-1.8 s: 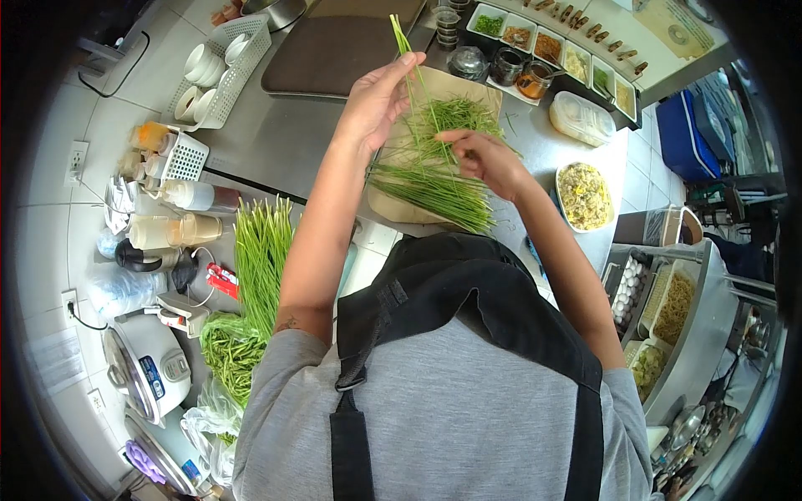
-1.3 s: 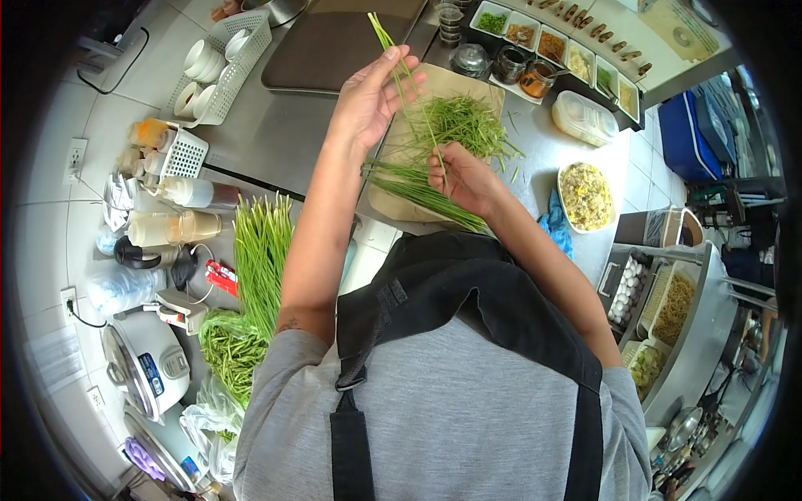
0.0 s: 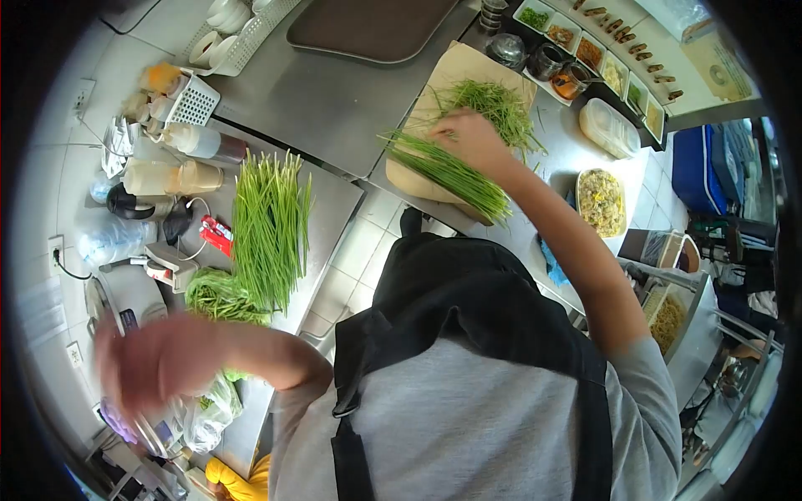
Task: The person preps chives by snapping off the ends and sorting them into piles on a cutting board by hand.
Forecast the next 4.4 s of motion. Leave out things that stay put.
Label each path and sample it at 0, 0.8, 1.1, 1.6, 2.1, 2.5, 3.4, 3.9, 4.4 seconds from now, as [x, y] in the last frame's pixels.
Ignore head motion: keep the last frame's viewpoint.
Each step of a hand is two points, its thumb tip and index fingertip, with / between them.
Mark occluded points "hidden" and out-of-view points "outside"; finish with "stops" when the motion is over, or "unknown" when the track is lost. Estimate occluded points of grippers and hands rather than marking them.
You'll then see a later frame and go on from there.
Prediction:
single chive stalk: hidden hidden [453, 87] [516, 106] [531, 114] [496, 88] [473, 72] [459, 70] [454, 97]

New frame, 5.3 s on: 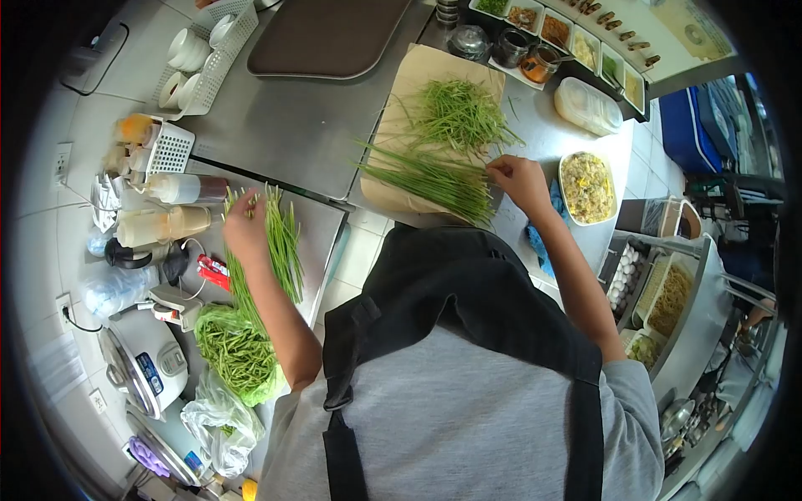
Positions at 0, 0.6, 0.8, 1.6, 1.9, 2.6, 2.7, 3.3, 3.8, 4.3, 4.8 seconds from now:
small bunch of chives: hidden hidden hidden [469, 167] [471, 153] [472, 148] [472, 147] [463, 136] [455, 111] [463, 111] [430, 79]
left hand: [262, 198]/[255, 190] [411, 167]/[414, 158] [411, 168]/[414, 158] [469, 174]/[471, 168] [475, 162]/[479, 160] [475, 150]/[475, 160] [476, 148]/[476, 160] [469, 141]/[471, 153] [465, 124]/[474, 132] [461, 120]/[477, 129] [437, 64]/[460, 64]
right hand: [492, 171]/[493, 167] [489, 195]/[490, 187] [489, 192]/[490, 184] [507, 176]/[501, 167] [494, 164]/[492, 158] [501, 151]/[498, 149] [502, 149]/[499, 144] [521, 131]/[515, 125] [510, 129]/[503, 116] [491, 98]/[486, 85] [450, 121]/[441, 115]

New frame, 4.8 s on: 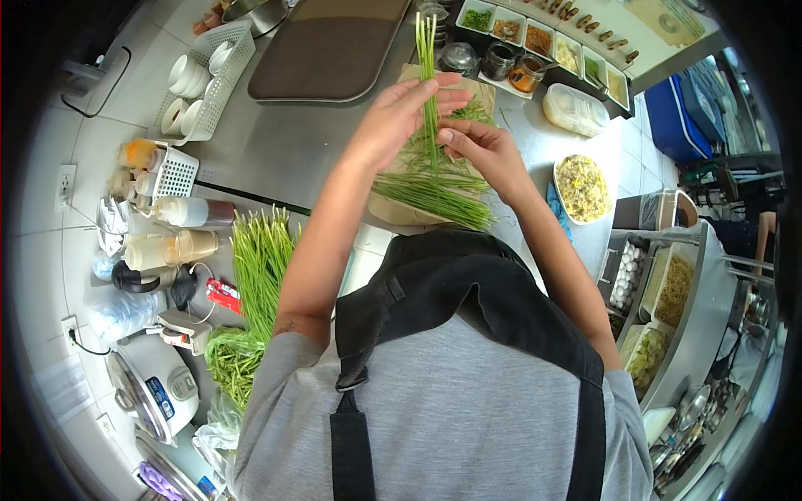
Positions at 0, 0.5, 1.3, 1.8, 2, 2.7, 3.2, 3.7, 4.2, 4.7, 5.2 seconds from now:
small bunch of chives: [429, 95] [433, 98] [406, 97] [416, 104] [414, 105] [392, 102] [392, 101] [383, 104] [373, 107] [267, 164] hidden
left hand: [435, 81]/[454, 80] [443, 87]/[460, 88] [412, 83]/[430, 82] [421, 88]/[437, 86] [419, 91]/[436, 90] [389, 79]/[406, 75] [390, 77]/[408, 73] [374, 74]/[389, 67] [358, 75]/[374, 66] [268, 159]/[280, 147] [273, 231]/[264, 214]
right hand: [450, 133]/[440, 128] [445, 129]/[440, 130] [465, 120]/[452, 122] [434, 129]/[433, 128] [436, 126]/[435, 129] [453, 144]/[448, 150] [451, 141]/[443, 145] [466, 147]/[457, 146] [427, 179]/[424, 183] [449, 136]/[437, 136] [492, 179]/[490, 174]

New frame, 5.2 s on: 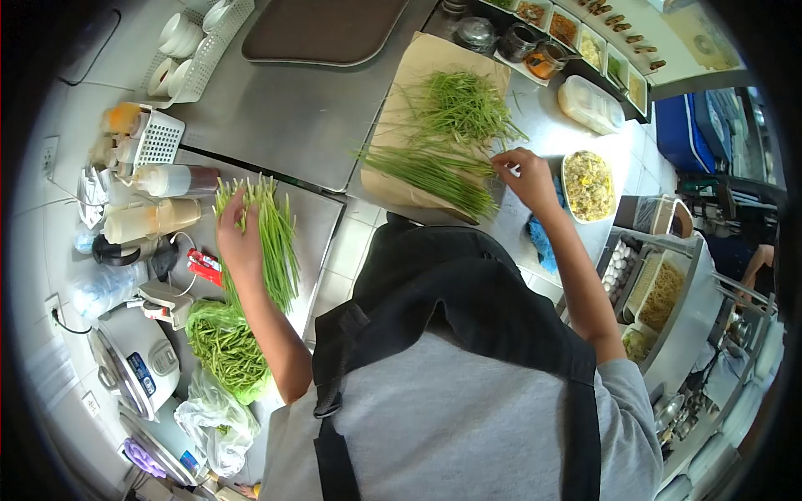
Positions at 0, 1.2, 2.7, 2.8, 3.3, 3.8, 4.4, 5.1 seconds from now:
single chive stalk: hidden [479, 163] [437, 89] [429, 96] [391, 96] hidden hidden hidden
left hand: [258, 205]/[249, 186] [471, 167]/[472, 156] [433, 68]/[453, 57] [423, 66]/[441, 55] [378, 77]/[392, 63] [255, 216]/[252, 204] [453, 166]/[455, 158] [468, 160]/[466, 156]
right hand: [499, 166]/[498, 160] [498, 173]/[498, 164] [455, 135]/[446, 137] [457, 139]/[447, 139] [427, 158]/[412, 173] [480, 115]/[479, 106] [498, 177]/[499, 173] [501, 183]/[501, 179]

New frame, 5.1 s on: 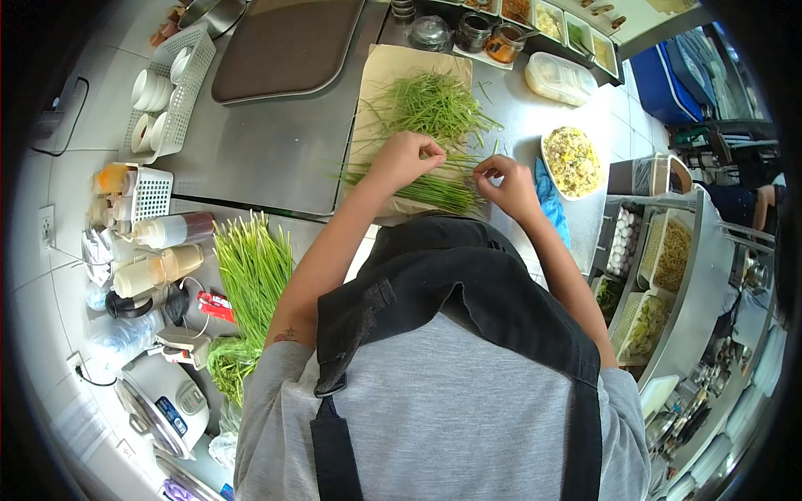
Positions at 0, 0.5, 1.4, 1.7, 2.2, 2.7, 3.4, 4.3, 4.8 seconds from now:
small bunch of chives: hidden [448, 137] [431, 101] [421, 100] [418, 100] [397, 92] [482, 118] [495, 128] [490, 131]
left hand: [443, 161]/[441, 157] [451, 148]/[455, 138] [431, 101]/[434, 103] [424, 100]/[429, 102] [419, 100]/[423, 104] [396, 83]/[398, 91] [491, 114]/[484, 110] [502, 114]/[497, 113] [488, 111]/[480, 106]
right hand: [480, 177]/[479, 173] [487, 141]/[480, 128] [456, 88]/[446, 78] [446, 87]/[440, 85] [430, 88]/[421, 88] [414, 136]/[406, 136] [504, 145]/[493, 147] [520, 145]/[508, 147] [521, 164]/[502, 166]

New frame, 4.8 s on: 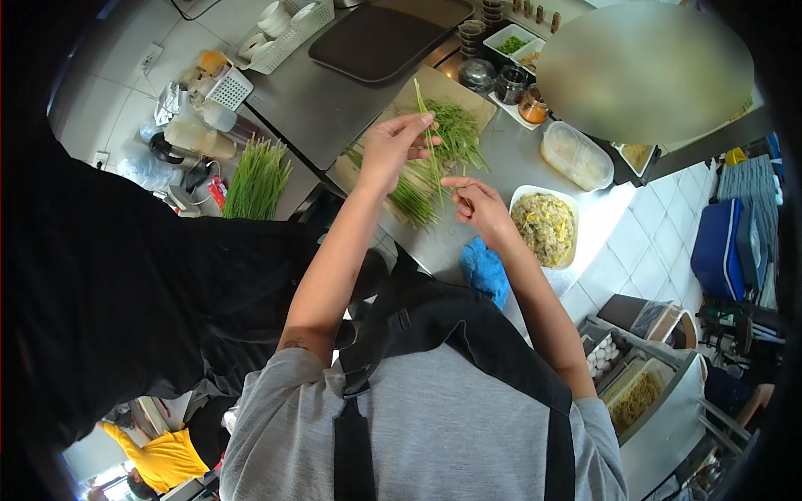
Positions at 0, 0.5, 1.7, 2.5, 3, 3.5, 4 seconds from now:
small bunch of chives: [429, 138] [427, 138] [343, 130] hidden hidden hidden hidden
left hand: [426, 118]/[432, 118] [425, 118]/[431, 119] [329, 114]/[342, 113] [307, 139]/[323, 147] [449, 134]/[470, 159] [565, 163]/[554, 162] [567, 170]/[560, 174]
right hand: [459, 185]/[445, 182] [449, 182]/[445, 185] [404, 169]/[396, 173] [374, 128]/[384, 124] [535, 309]/[540, 298] [599, 282]/[601, 272] [604, 278]/[605, 265]

